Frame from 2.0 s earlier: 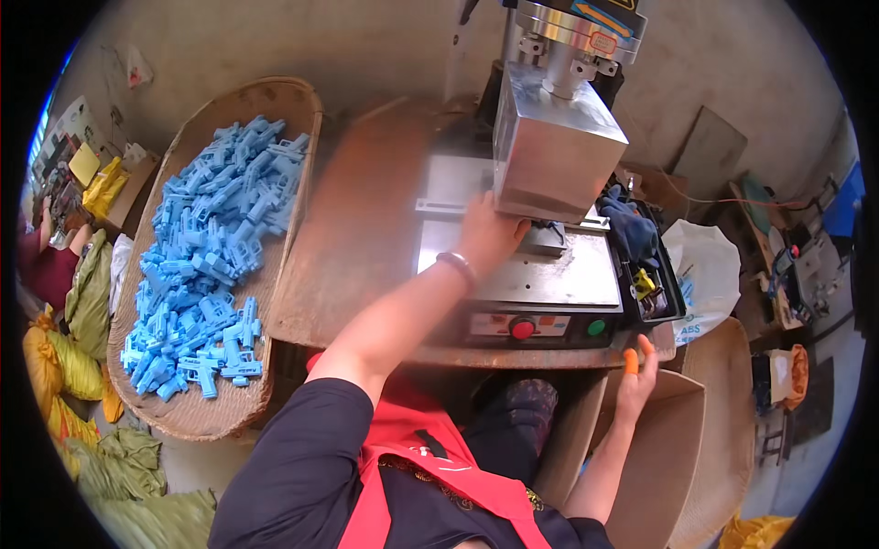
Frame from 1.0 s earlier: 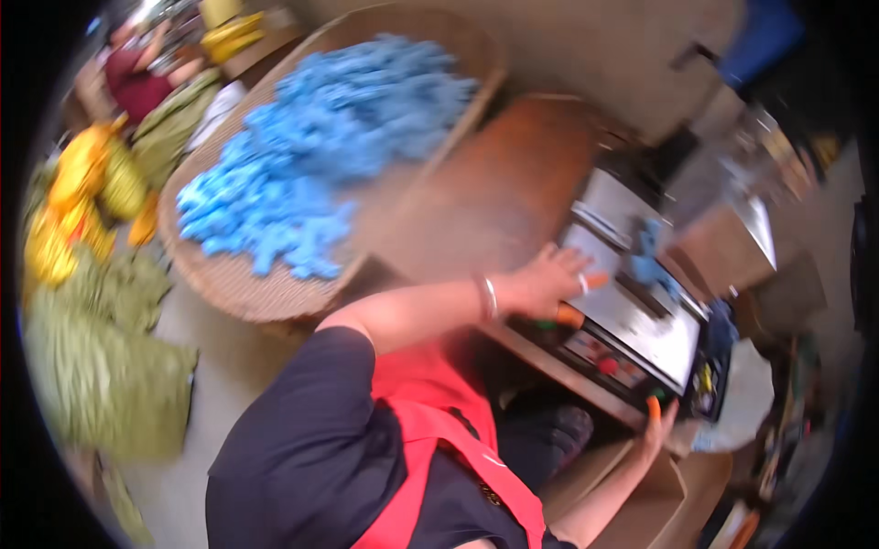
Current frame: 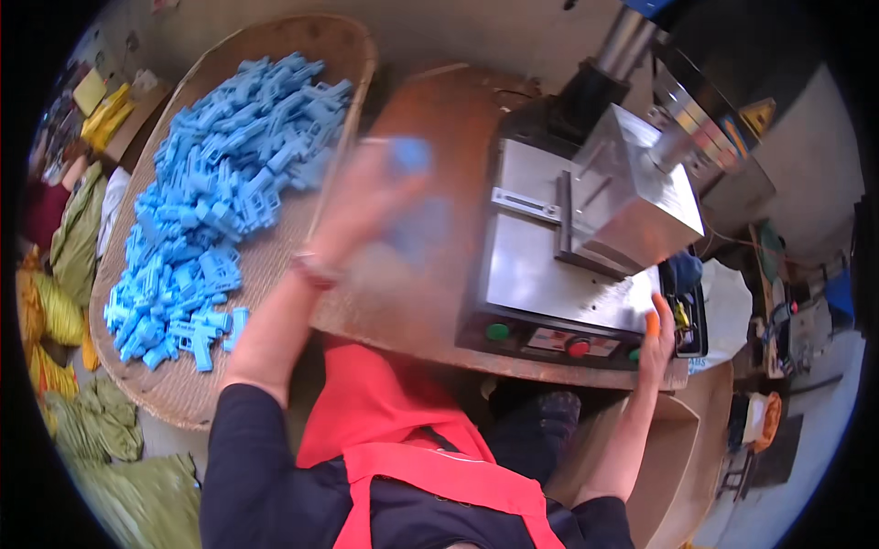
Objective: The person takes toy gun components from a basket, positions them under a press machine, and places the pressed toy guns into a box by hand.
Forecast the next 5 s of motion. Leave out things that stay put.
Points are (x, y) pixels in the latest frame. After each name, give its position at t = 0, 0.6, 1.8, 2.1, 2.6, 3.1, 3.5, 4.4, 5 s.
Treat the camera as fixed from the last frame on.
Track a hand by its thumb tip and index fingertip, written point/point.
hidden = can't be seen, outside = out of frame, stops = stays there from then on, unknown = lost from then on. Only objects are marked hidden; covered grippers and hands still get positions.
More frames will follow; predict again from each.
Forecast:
blue plastic toy gun: (412, 192) (565, 226) hidden hidden (594, 244) hidden hidden hidden hidden
blue plastic toy gun: (236, 327) (236, 327) (256, 349) (351, 231) (548, 267) (617, 249) (579, 224) (663, 299) (720, 363)
blue plastic toy gun: hidden hidden hidden hidden hidden hidden hidden (488, 198) (569, 224)
left hand: (426, 179)/(405, 163) (545, 266)/(552, 232) (251, 309)/(242, 293) (334, 222)/(321, 211) (505, 275)/(504, 235) (593, 238)/(586, 226) (515, 328)/(535, 283) (480, 219)/(465, 193) (542, 260)/(554, 228)
right hand: (651, 314)/(658, 296) (698, 335)/(715, 324) (651, 345)/(665, 332) (649, 324)/(657, 307) (637, 251)/(647, 244) (653, 386)/(664, 375) (641, 342)/(657, 334) (643, 299)/(647, 279) (709, 369)/(723, 359)

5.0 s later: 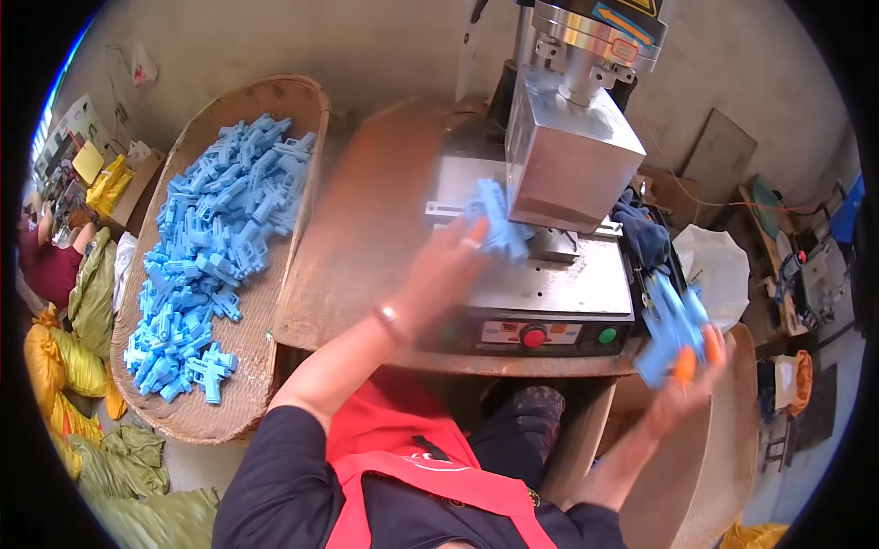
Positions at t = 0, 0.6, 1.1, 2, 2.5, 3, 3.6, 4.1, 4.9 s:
blue plastic toy gun: (497, 220) (524, 222) (537, 229) (561, 243) hidden hidden hidden hidden hidden
blue plastic toy gun: (213, 371) (213, 371) (214, 358) (485, 230) (532, 235) hidden hidden (612, 257) hidden
blue plastic toy gun: hidden hidden hidden (220, 353) (220, 353) (220, 353) (359, 199) (476, 223) hidden
left hand: (482, 259)/(486, 227) (478, 322)/(492, 274) (227, 362)/(209, 353) (475, 266)/(478, 235) (513, 250)/(510, 224) (288, 306)/(290, 302) (336, 221)/(336, 226) (469, 260)/(474, 227) (435, 307)/(439, 271)
right hand: (688, 342)/(703, 328) (625, 337)/(644, 323) (640, 325)/(652, 316) (603, 244)/(616, 236) (635, 358)/(648, 341) (649, 332)/(665, 321) (611, 281)/(610, 263) (640, 278)/(654, 268) (632, 330)/(651, 317)

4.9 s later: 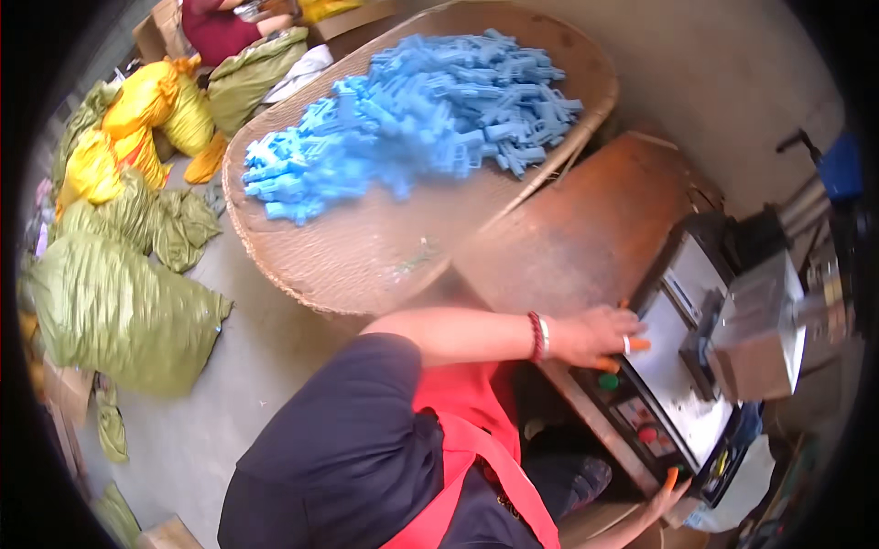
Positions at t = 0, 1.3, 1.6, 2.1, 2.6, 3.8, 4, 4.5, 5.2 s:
blue plastic toy gun: hidden (708, 358) (712, 518) hidden hidden hidden hidden hidden hidden
blue plastic toy gun: hidden (674, 344) (704, 340) (708, 357) hidden (693, 534) hidden hidden hidden
blue plastic toy gun: hidden hidden hidden hidden hidden (710, 343) (716, 369) hidden hidden
blue plastic toy gun: hidden (397, 218) (397, 218) (397, 218) (397, 218) (397, 218) (397, 218) (397, 218) (541, 162)
left hand: (615, 357)/(643, 334) (652, 336)/(673, 315) (674, 356)/(694, 335) (652, 372)/(682, 346) (499, 200)/(512, 188) (694, 355)/(707, 345) (708, 361)/(710, 350) (595, 323)/(616, 304) (523, 184)/(510, 170)
right hand: (675, 473)/(690, 475) (721, 373)/(731, 371) (704, 535)/(716, 537) (664, 477)/(681, 475) (670, 490)/(684, 489) outside (662, 533)/(678, 530) (670, 474)/(687, 474) (703, 450)/(718, 441)

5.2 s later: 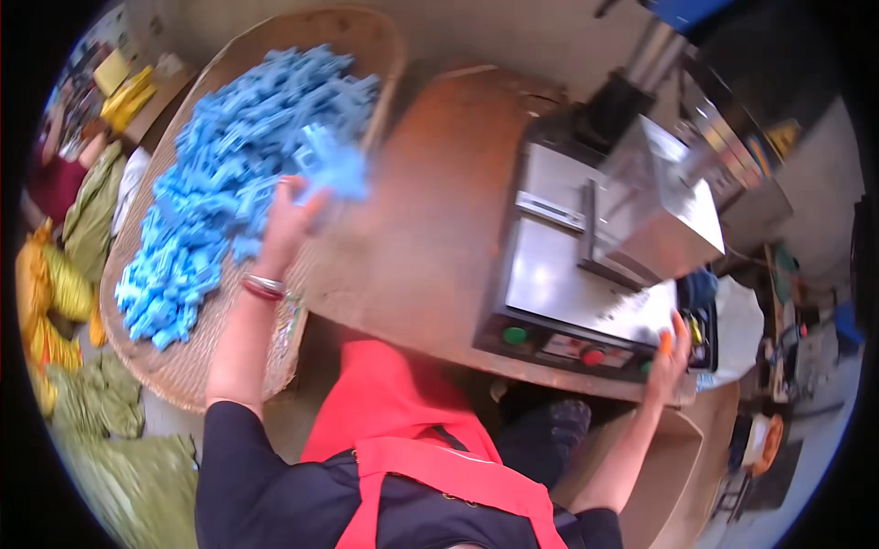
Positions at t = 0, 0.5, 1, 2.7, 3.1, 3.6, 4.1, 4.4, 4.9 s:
blue plastic toy gun: (331, 165) (604, 267) (637, 264) (613, 254) (726, 412) hidden hidden hidden hidden
blue plastic toy gun: hidden hidden hidden (570, 259) (575, 239) (610, 250) (607, 249) stops
blue plastic toy gun: hidden hidden hidden (374, 319) (374, 319) (374, 319) (305, 254) (297, 245) (592, 244)
left hand: (328, 195)/(312, 188) (555, 291)/(569, 255) (593, 270)/(595, 240) (566, 249)/(565, 205) (552, 274)/(561, 238) (566, 294)/(585, 255) (328, 231)/(330, 218) (304, 253)/(293, 238) (562, 249)/(542, 213)
right hand: (665, 330)/(675, 313) (688, 308)/(702, 304) (659, 383)/(676, 370) (634, 260)/(647, 246) (721, 412)/(739, 405) (641, 365)/(658, 353) (660, 362)/(673, 354) (664, 358)/(682, 342) (632, 257)/(641, 244)

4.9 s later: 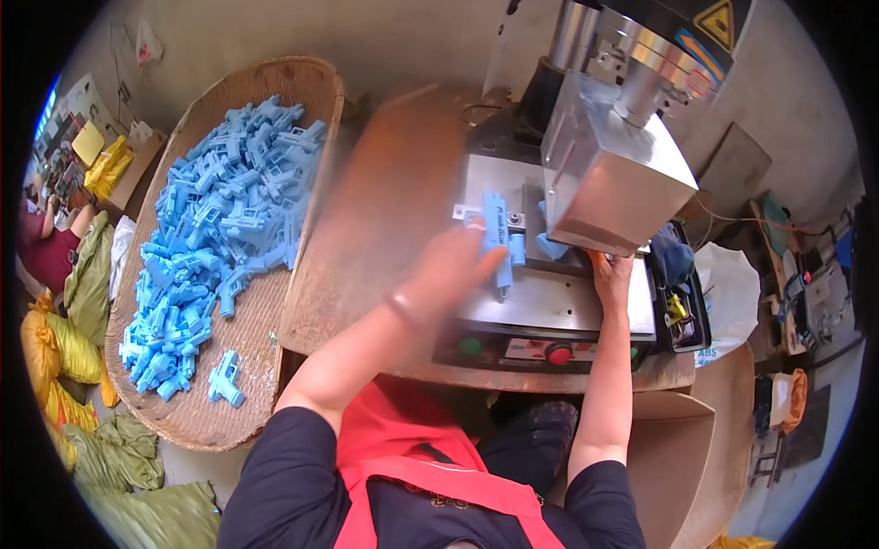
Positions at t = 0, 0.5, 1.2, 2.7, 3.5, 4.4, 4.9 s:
blue plastic toy gun: (551, 244) (693, 478) hidden hidden hidden hidden hidden
blue plastic toy gun: (500, 242) (550, 232) (540, 232) (694, 479) hidden hidden hidden
blue plastic toy gun: hidden hidden hidden (535, 224) hidden (546, 240) (677, 452)
blue plastic toy gun: (225, 380) (225, 380) (225, 380) (225, 380) (225, 380) (477, 245) (563, 234)
left hand: (502, 253)/(480, 222) (540, 259)/(538, 219) (476, 331)/(490, 287) (522, 253)/(523, 231) (318, 312)/(320, 298) (454, 241)/(445, 226) (551, 248)/(551, 230)
right hand: (591, 247)/(599, 231) (702, 409)/(721, 395) (644, 348)/(662, 337) (688, 401)/(700, 387) (651, 337)/(664, 328) (586, 243)/(593, 232) (690, 403)/(702, 389)

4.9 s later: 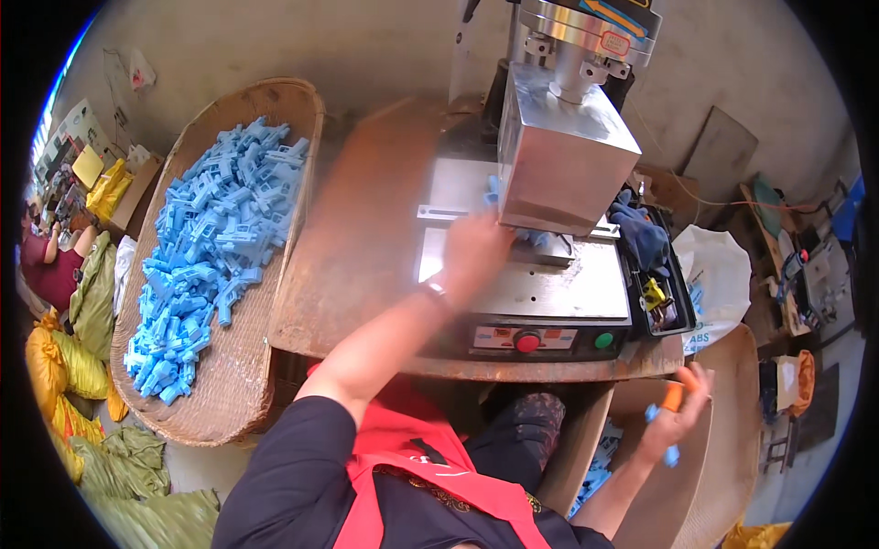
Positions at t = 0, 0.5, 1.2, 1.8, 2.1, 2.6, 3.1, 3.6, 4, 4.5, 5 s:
blue plastic toy gun: (516, 222) (501, 216) (507, 226) (512, 235) (633, 309) hidden hidden hidden hidden hidden hidden
blue plastic toy gun: hidden hidden hidden (434, 244) (489, 220) (518, 234) (514, 233) (509, 232) (506, 231) (680, 404) hidden
blue plastic toy gun: hidden hidden hidden hidden hidden hidden hidden hidden (447, 233) (512, 221) (516, 225)
left hand: (511, 238)/(510, 222) (454, 331)/(466, 283) (263, 288)/(264, 278) (431, 287)/(432, 251) (488, 252)/(487, 229) (484, 280)/(481, 243) (336, 261)/(335, 246) (274, 258)/(263, 239) (454, 219)/(432, 196) (498, 245)/(505, 224) (456, 325)/(471, 279)
right hand: (672, 384)/(684, 369) (623, 338)/(643, 323) (642, 351)/(658, 339) (560, 236)/(566, 220) (657, 307)/(679, 298) (613, 346)/(631, 330) (636, 338)/(652, 326) (629, 330)/(643, 308) (561, 241)/(562, 228) (696, 393)/(714, 378) (616, 336)/(638, 322)

